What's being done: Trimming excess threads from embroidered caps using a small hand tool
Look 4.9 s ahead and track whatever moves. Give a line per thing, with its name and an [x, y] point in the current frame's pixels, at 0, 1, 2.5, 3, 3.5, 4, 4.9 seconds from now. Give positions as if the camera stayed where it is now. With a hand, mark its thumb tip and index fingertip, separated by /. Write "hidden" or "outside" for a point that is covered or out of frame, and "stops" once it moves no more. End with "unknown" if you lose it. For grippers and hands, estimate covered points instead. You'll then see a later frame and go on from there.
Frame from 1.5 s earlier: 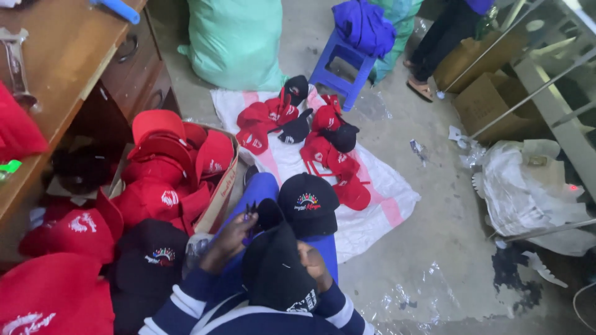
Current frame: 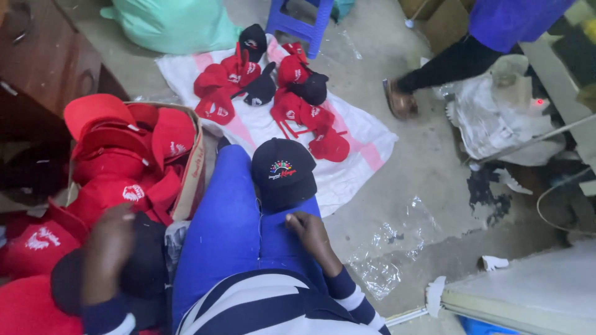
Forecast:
black embroidered cap: [283, 173] [285, 214] [251, 203] [251, 214] stops
small purple thread snips: hidden [262, 174] hidden hidden hidden [244, 225] [253, 232]
left hand: [129, 217]/[134, 212] [265, 176]/[265, 180] [200, 189]/[206, 164] [207, 208]/[206, 189] [245, 233]/[241, 211] [244, 232]/[240, 210] [250, 241]/[249, 218]
right hand: [287, 215]/[286, 223] [299, 235]/[298, 255] [299, 183]/[274, 196] [279, 189]/[268, 185] [268, 195]/[260, 198] [266, 198]/[265, 216] [269, 197]/[286, 227]

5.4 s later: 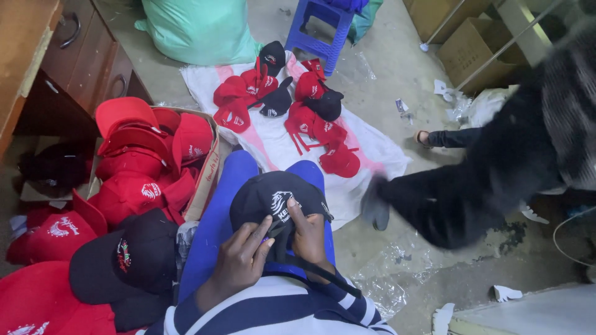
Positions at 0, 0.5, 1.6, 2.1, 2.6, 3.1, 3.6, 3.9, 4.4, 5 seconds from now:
small purple thread snips: [273, 232] [274, 227] [273, 228] [271, 228] [277, 223] [268, 221] [271, 218] stops
left hand: [269, 240]/[270, 217] [267, 235]/[272, 219] [268, 235]/[271, 218] [270, 232]/[268, 211] [273, 231]/[271, 210] [265, 226]/[260, 206] [268, 230]/[265, 208] stops
right hand: [290, 198]/[297, 224] [288, 199]/[302, 226] [286, 203]/[304, 232] [295, 222]/[296, 204] [293, 230]/[299, 206] [287, 232]/[288, 214] [293, 230]/[297, 208] [293, 230]/[296, 208] [293, 231]/[294, 209] [293, 230]/[299, 207]

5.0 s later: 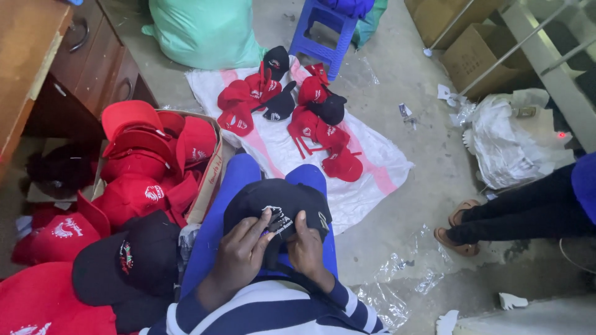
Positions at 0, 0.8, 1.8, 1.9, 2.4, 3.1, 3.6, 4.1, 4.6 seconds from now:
black embroidered cap: [273, 220] [281, 227] stops
small purple thread snips: [274, 222] [271, 227] [267, 227] [268, 227] [267, 227] [265, 226] [265, 233] stops
left hand: [269, 233]/[268, 212] [273, 234]/[274, 216] [267, 233]/[268, 218] [266, 232]/[268, 217] [266, 233]/[269, 219] [267, 227]/[269, 216] [274, 242]/[275, 228] stops
right hand: [295, 234]/[301, 211] [296, 215]/[301, 240] [293, 227]/[289, 210] [294, 228]/[292, 210] [293, 225]/[284, 212] [295, 215]/[287, 241] [293, 210]/[291, 231] [291, 222]/[287, 211] [289, 221]/[284, 213]

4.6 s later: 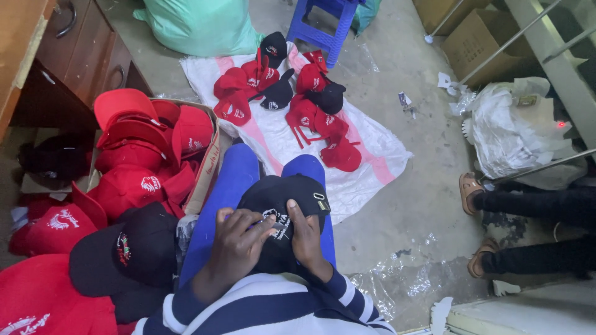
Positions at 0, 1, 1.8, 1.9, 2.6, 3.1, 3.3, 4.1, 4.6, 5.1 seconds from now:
black embroidered cap: [278, 221] [275, 203] [253, 209] [246, 210] [266, 203] [261, 211] [263, 205] [260, 195] stops
small purple thread snips: [264, 224] [278, 247] [260, 254] [251, 245] [230, 247] [178, 234] [209, 241] [226, 236] [229, 240] [234, 228]
left hand: [273, 227]/[275, 218] [289, 256]/[290, 233] [287, 267]/[298, 256] [283, 250]/[282, 250] [262, 235]/[259, 237] [206, 252]/[228, 230] [248, 253]/[254, 247] [256, 221]/[252, 231] [261, 232]/[256, 240] [265, 225]/[262, 221]
right hand: [289, 211]/[283, 203] [281, 194]/[287, 223] [280, 208]/[280, 205] [267, 217]/[263, 205] [266, 219]/[283, 226] [276, 211]/[274, 207] [282, 207]/[279, 204] [282, 212]/[287, 218] [279, 217]/[284, 227] [278, 217]/[287, 229]

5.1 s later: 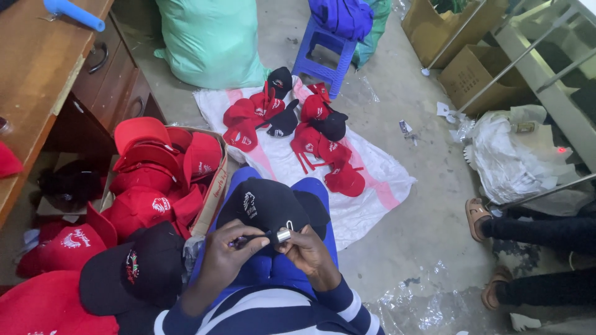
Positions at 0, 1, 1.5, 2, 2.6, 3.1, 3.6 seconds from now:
black embroidered cap: [263, 214] [258, 219] [255, 215] [264, 212] [263, 216] [254, 215] [247, 223]
small purple thread snips: [238, 243] [233, 248] hidden hidden [246, 250] [250, 255] [239, 253]
left hand: [268, 240]/[265, 236] [263, 236]/[261, 242] [262, 235]/[261, 242] [265, 237]/[260, 245] [270, 246]/[267, 251] [269, 248]/[270, 243] [267, 249]/[268, 248]
right hand: [280, 234]/[289, 246] [274, 238]/[284, 244] [272, 234]/[273, 241] [269, 239]/[278, 232] [270, 236]/[281, 242] [263, 237]/[276, 241] [256, 248]/[266, 250]

